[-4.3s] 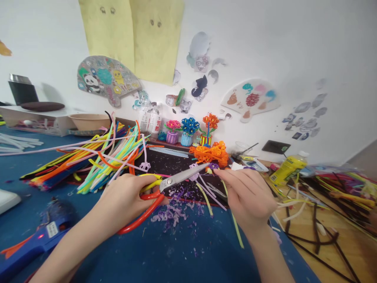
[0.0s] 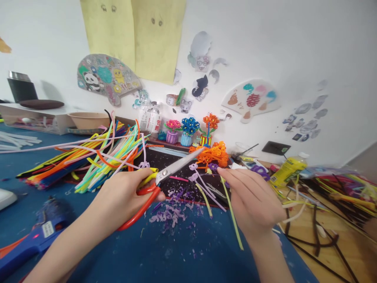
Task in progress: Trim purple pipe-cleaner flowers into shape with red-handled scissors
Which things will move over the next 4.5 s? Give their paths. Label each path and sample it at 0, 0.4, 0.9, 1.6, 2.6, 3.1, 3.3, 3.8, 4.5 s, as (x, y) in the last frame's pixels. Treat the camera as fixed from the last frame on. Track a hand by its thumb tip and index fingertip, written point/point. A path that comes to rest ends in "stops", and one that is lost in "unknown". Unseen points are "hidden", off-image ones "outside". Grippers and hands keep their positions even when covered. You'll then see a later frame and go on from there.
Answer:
red and yellow handled scissors: (164, 174) (166, 176) (168, 181) (167, 182) (168, 186) (168, 187) (168, 187) (167, 189) (161, 171)
left hand: (157, 191)/(146, 191) (156, 190)/(148, 188) (156, 192)/(146, 182) (152, 193)/(147, 182) (161, 199)/(146, 194) (158, 199)/(147, 197) (161, 201)/(146, 198) (158, 200)/(142, 199) (158, 192)/(147, 180)

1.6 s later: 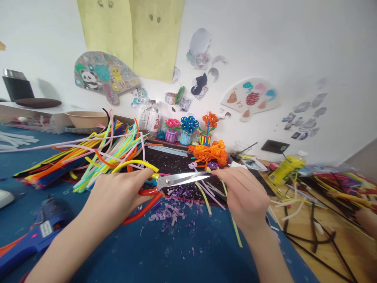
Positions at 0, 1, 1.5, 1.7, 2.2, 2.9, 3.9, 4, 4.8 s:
red and yellow handled scissors: (166, 181) (167, 185) (166, 186) (167, 186) (166, 188) (160, 170) (164, 180) (165, 181) (154, 172)
left hand: (151, 192)/(146, 181) (160, 198)/(145, 193) (157, 198)/(146, 196) (160, 200)/(145, 197) (157, 199)/(141, 198) (157, 191)/(146, 179) (146, 189)/(145, 186) (145, 188)/(147, 185) (147, 181)/(137, 184)
right hand: (233, 179)/(213, 176) (233, 180)/(215, 178) (231, 181)/(213, 178) (232, 181)/(213, 178) (232, 181)/(214, 180) (232, 177)/(213, 175) (230, 179)/(214, 174) (231, 179)/(213, 175) (216, 174)/(209, 170)

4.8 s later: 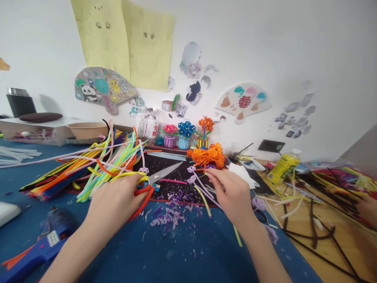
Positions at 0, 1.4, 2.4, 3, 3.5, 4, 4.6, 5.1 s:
red and yellow handled scissors: (154, 178) (153, 185) stops
dark purple pipe-cleaner flower: (207, 171) (205, 174) (196, 182) (215, 167) (219, 161) (220, 161) (226, 161) (247, 160)
left hand: (148, 187)/(139, 190) (198, 197)/(193, 204) (195, 180)/(191, 185) (187, 176)/(184, 177) (206, 197)/(202, 203) (200, 196)/(198, 201) (209, 201)/(204, 210) (207, 211)/(204, 217)
right hand: (212, 177)/(206, 173) (205, 174)/(203, 176) (195, 186)/(191, 173) (218, 166)/(217, 159) (217, 166)/(212, 160) (218, 167)/(214, 169) (219, 168)/(219, 165) (243, 163)/(242, 165)

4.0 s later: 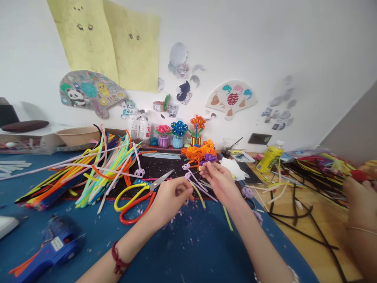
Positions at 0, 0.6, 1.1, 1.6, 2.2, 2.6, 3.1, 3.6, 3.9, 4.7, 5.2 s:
dark purple pipe-cleaner flower: (210, 158) (215, 158) (235, 155) (226, 163) hidden hidden hidden hidden hidden hidden hidden
lavender pipe-cleaner flower with stem: (186, 167) (186, 167) (186, 167) (186, 167) (186, 167) (186, 167) (186, 176) (190, 205) (193, 186) (191, 181) (190, 183)
left hand: (194, 191)/(193, 195) (201, 195)/(198, 203) (200, 204)/(198, 210) (202, 207)/(199, 212) (200, 208)/(198, 214) (198, 207)/(197, 215) (179, 181)/(185, 173) (194, 193)/(191, 199) (188, 180)/(190, 180) (189, 176)/(188, 184) (185, 172)/(182, 181)
right hand: (208, 164)/(205, 166) (209, 164)/(210, 162) (232, 158)/(231, 160) (226, 167)/(226, 168) (204, 177)/(204, 178) (201, 180)/(201, 182) (194, 176)/(194, 178) (206, 167)/(203, 162) (195, 175)/(187, 167) (190, 186)/(183, 172) (191, 188)/(183, 172)

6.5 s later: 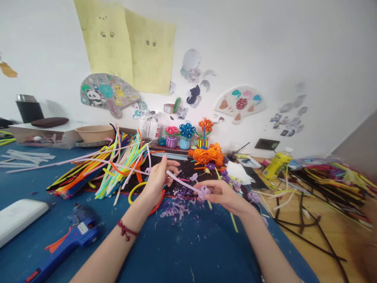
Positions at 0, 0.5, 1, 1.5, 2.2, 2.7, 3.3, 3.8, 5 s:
red and yellow handled scissors: (145, 189) (145, 189) (145, 189) (167, 183) (163, 185) (169, 180) (197, 175) (200, 181) (201, 184)
lavender pipe-cleaner flower with stem: (203, 193) (203, 193) (206, 202) (209, 181) (213, 174) (211, 172) (213, 171) (213, 176) (215, 178)
left hand: (172, 159)/(179, 169) (180, 164)/(183, 171) (186, 169)/(184, 179) (172, 174)/(163, 184) (153, 189)/(156, 184) (163, 187)/(159, 186) (198, 191)/(189, 177) (204, 196)/(194, 188) (204, 197)/(193, 194)
right hand: (205, 202)/(195, 192) (205, 201)/(196, 191) (214, 210)/(196, 198) (208, 186)/(205, 178) (211, 178)/(213, 170) (216, 173)/(214, 167) (218, 172)/(219, 170) (214, 175)/(216, 171) (219, 173)/(218, 174)

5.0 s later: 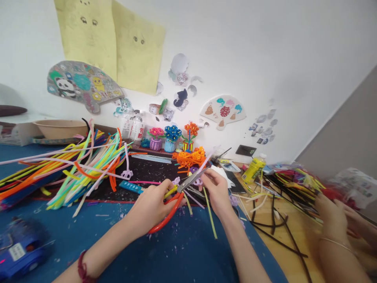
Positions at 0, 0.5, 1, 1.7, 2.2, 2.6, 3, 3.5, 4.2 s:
lavender pipe-cleaner flower with stem: (197, 181) (196, 183) (192, 184) (191, 188) (190, 189) (188, 189) (187, 189) (188, 190) (191, 190)
right hand: (201, 175)/(199, 176) (199, 178)/(198, 177) (195, 179)/(193, 181) (192, 182)/(192, 182) (190, 183)/(190, 183) (190, 183)/(189, 183) (189, 185)/(188, 186) (189, 186)/(187, 186) (195, 181)/(195, 185)

